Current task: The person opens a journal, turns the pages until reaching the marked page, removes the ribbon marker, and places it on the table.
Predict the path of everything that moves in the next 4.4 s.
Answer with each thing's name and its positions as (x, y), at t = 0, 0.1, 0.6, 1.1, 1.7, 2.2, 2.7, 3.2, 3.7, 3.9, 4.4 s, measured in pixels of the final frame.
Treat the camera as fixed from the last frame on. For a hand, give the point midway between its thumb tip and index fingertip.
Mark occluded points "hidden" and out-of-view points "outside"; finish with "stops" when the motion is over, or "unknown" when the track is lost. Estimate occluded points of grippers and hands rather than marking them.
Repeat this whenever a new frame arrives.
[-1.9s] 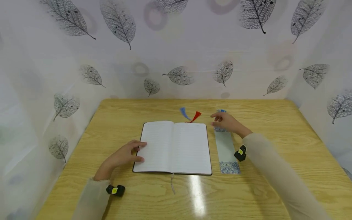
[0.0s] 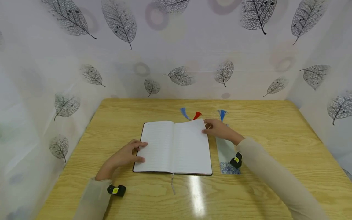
left hand: (146, 152) (146, 152) (146, 152) (146, 152) (143, 152) (137, 147) (142, 144) (146, 150) (147, 152) stops
right hand: (202, 128) (202, 126) (201, 129) (193, 135) (173, 150) (166, 152) (165, 153) (172, 143) (191, 128) (195, 126) (197, 127)

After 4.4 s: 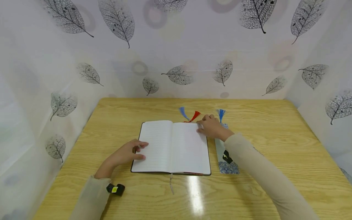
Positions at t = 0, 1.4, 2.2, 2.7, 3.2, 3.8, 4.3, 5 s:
left hand: (147, 151) (146, 151) (144, 151) (135, 146) (140, 141) (147, 150) stops
right hand: (196, 127) (201, 126) (174, 140) (164, 149) (163, 151) (170, 141) (191, 127) (196, 127)

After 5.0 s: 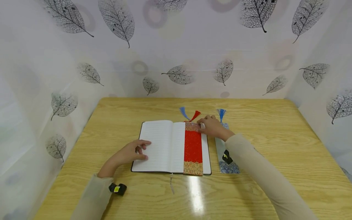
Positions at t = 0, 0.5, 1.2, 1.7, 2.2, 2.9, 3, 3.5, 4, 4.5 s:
red bookmark with light blue tassel: (193, 148) (193, 148) (197, 145) (198, 144) (199, 143) (213, 124) (217, 122) (233, 123) (247, 134) (248, 145)
right hand: (197, 127) (196, 128) (200, 127) (201, 125) (205, 122) (226, 105) (230, 104) (246, 106) (252, 114) (246, 124)

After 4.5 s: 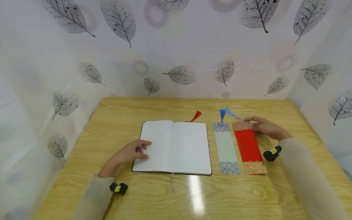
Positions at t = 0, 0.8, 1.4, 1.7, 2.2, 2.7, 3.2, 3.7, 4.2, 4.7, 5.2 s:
right hand: (247, 124) (246, 129) (246, 130) (247, 127) (231, 116) (203, 121) (197, 126) (198, 126) (198, 128) (195, 128) (183, 136)

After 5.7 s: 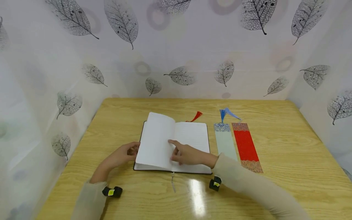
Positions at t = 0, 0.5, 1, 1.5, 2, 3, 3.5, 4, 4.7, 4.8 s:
left hand: (140, 150) (136, 145) (143, 146) (146, 149) (148, 152) (149, 152) unknown
right hand: (168, 150) (166, 153) (165, 155) (169, 151) (190, 130) (198, 126) (199, 125) (196, 125) (176, 142) (174, 144)

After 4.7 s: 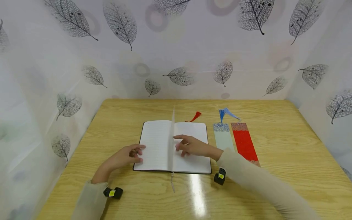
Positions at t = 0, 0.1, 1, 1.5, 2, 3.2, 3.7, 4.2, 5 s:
left hand: (144, 154) (143, 154) (134, 145) (136, 143) (144, 148) (147, 153) stops
right hand: (175, 142) (173, 144) (165, 148) (165, 148) (165, 149) (197, 127) (198, 127) (202, 127) (179, 141)

